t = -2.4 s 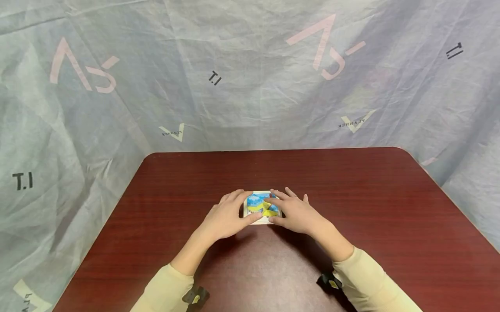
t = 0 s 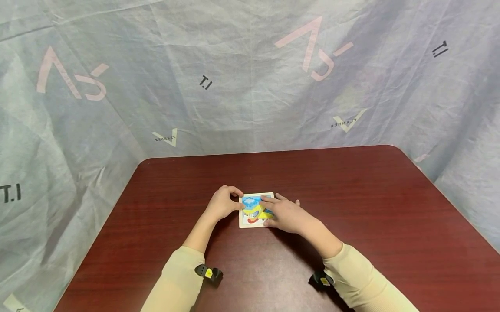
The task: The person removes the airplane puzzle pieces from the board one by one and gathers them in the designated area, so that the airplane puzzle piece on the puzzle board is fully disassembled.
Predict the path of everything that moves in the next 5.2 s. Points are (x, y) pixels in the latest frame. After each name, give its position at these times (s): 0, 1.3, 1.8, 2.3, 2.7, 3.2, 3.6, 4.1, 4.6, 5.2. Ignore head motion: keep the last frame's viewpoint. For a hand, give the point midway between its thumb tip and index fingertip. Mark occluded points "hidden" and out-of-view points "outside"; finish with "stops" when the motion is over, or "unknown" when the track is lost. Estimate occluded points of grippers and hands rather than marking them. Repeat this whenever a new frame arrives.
blue corner puzzle piece: (247, 200) (246, 199) (247, 198) (247, 198) (246, 197) (241, 197) (237, 198) (233, 199) (228, 200) (221, 202)
left hand: (247, 201) (247, 201) (247, 198) (248, 197) (246, 195) (241, 195) (238, 195) (234, 196) (228, 196) (221, 198)

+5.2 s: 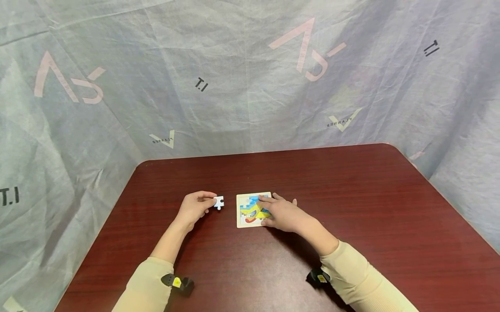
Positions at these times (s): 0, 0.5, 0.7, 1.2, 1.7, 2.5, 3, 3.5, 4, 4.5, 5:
blue corner puzzle piece: (219, 202) (212, 204) (210, 205) (204, 207) (198, 207) (189, 210) stops
left hand: (219, 198) (213, 200) (210, 201) (204, 202) (198, 204) (189, 205) (187, 206) (188, 207) (187, 206) (197, 203) (216, 202)

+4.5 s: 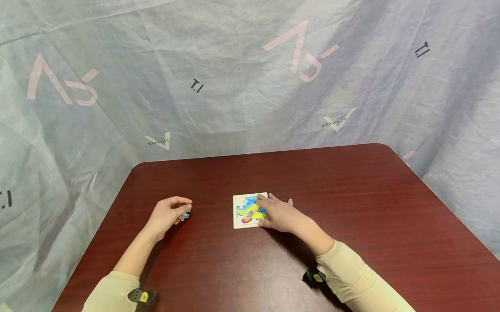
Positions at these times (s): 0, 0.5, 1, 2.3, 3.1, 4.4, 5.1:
left hand: (194, 204) (212, 203) (229, 202) (242, 201) (245, 201) stops

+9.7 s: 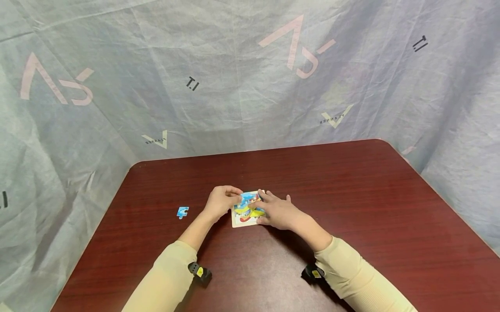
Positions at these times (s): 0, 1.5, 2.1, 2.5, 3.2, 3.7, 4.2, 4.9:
blue two-tab edge puzzle piece: (246, 198) (230, 199) (223, 202) (220, 204) (212, 205) (206, 206) (204, 207) (202, 208)
left hand: (245, 197) (229, 197) (222, 200) (218, 202) (209, 203) (205, 203) (202, 203) (200, 204)

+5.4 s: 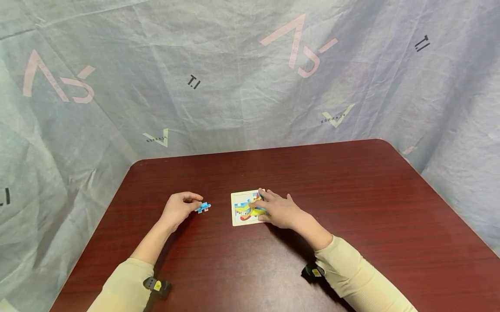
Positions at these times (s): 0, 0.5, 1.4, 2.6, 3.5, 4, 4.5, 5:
left hand: (204, 201) (215, 201) (237, 200) (248, 201) (252, 201) (254, 200) stops

